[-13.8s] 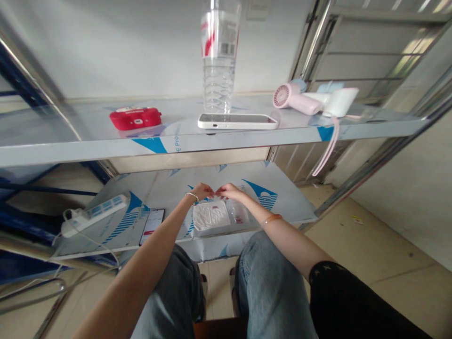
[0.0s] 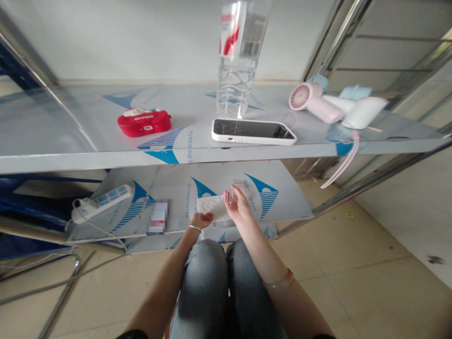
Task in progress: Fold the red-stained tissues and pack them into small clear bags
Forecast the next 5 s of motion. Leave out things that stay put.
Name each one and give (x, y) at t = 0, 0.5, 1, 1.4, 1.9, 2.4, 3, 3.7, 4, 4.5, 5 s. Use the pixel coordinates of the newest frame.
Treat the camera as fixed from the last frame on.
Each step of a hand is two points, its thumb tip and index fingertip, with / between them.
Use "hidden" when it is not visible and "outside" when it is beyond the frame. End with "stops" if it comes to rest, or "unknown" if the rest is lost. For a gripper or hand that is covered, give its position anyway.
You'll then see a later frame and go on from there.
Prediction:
white red-stained tissue pad: (213, 207) (212, 209) (212, 209) (213, 210) (221, 217) stops
small clear plastic bag: hidden hidden hidden hidden (217, 183) (211, 178) (223, 189) (219, 204) stops
left hand: (206, 217)/(208, 210) (204, 214)/(206, 212) (202, 210)/(207, 209) (201, 212)/(209, 215) (217, 174)/(220, 182) (209, 173)/(213, 178) (225, 185)/(221, 196) (219, 203)/(215, 207) (217, 205)/(213, 209) (218, 208)/(215, 210) (220, 209)/(220, 212)
right hand: (231, 187)/(234, 187) (232, 187)/(236, 188) (234, 187)/(234, 192) (230, 191)/(232, 195) (215, 194)/(215, 193) (219, 192)/(212, 205) (229, 183)/(228, 199) (225, 204)/(224, 206) (226, 207)/(225, 208) (227, 204)/(227, 209) (223, 209)/(222, 211)

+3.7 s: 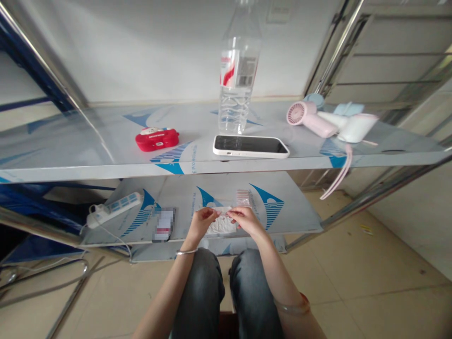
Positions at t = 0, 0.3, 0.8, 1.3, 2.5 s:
left hand: (222, 211)/(218, 215) (219, 213)/(216, 217) (220, 216)/(218, 218) (223, 217)/(222, 220) (199, 211)/(197, 213)
right hand: (228, 213)/(226, 215) (228, 216)/(227, 217) (230, 213)/(230, 217) (226, 217)/(225, 219) (221, 219)/(229, 230)

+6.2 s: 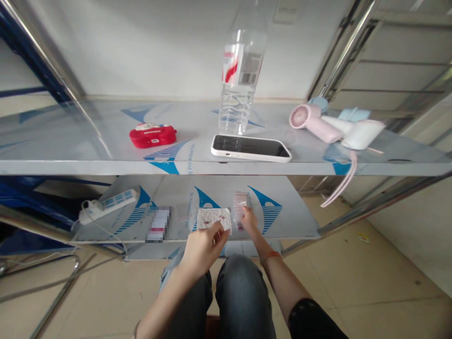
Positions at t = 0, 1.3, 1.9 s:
left hand: (226, 230)/(222, 239) (221, 202)/(223, 203) (217, 202)/(222, 202)
right hand: (245, 215)/(241, 209) (223, 199)/(220, 203) (223, 203)/(218, 207)

